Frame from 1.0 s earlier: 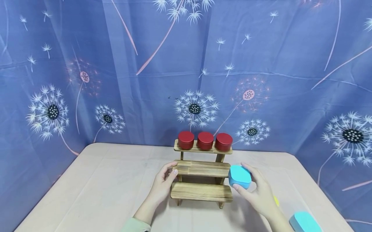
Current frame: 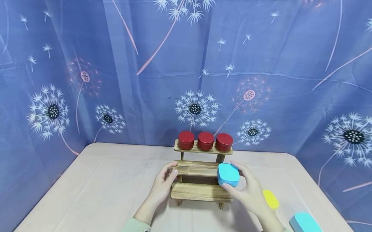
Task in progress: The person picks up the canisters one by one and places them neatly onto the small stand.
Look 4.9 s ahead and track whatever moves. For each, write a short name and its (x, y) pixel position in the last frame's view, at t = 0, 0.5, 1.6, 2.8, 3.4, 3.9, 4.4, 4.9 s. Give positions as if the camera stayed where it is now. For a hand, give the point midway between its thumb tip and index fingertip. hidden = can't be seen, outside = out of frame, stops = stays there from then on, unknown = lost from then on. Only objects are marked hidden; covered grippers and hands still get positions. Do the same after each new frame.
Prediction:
blue square canister: (228, 175) (223, 175) (211, 172) (202, 168) (200, 169) (199, 169) stops
right hand: (229, 173) (224, 173) (212, 171) (204, 166) stops

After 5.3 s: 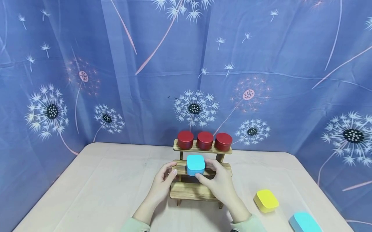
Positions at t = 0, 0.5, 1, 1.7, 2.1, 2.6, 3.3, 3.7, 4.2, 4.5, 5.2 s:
right hand: (201, 168) (200, 168) (204, 169) (216, 173) (223, 175) (234, 177) (247, 179) (256, 182) (268, 182) (277, 183) (292, 187)

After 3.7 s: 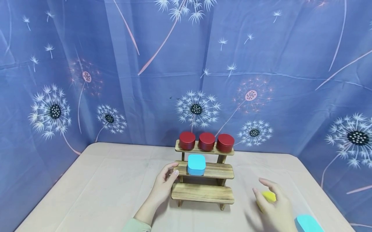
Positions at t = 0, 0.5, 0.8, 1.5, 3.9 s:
right hand: (259, 183) (270, 183) (280, 185) (295, 189) (302, 218)

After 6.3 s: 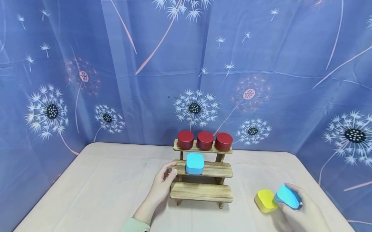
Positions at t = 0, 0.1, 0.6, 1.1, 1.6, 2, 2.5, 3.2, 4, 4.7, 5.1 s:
blue square canister: (288, 198) (287, 197) (282, 196) (277, 193) (269, 190) (261, 187) (253, 183) (244, 179) (236, 175) (229, 172) (226, 171)
right hand: (284, 194) (283, 193) (279, 191) (274, 189) (268, 186) (259, 183) (250, 180) (243, 176) (236, 174) (230, 172) (228, 171)

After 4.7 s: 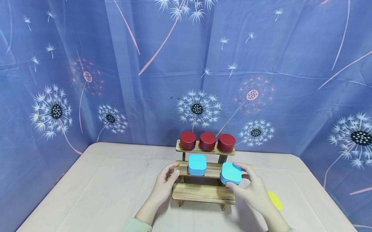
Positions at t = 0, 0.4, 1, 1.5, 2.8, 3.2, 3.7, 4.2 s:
blue square canister: (231, 174) (228, 172) (225, 172) (223, 170) (219, 167) stops
right hand: (233, 173) (230, 172) (229, 172) (228, 172) (227, 169) (227, 170) (226, 169) (231, 171)

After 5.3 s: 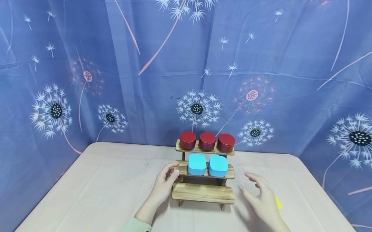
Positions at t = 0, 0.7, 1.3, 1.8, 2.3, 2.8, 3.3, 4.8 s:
yellow square canister: (278, 204) (278, 204) (278, 204) (278, 204) (278, 204) (278, 204) (271, 200) (268, 191)
right hand: (245, 180) (252, 181) (262, 180) (267, 182) (265, 186) (264, 188) (264, 193) (267, 194)

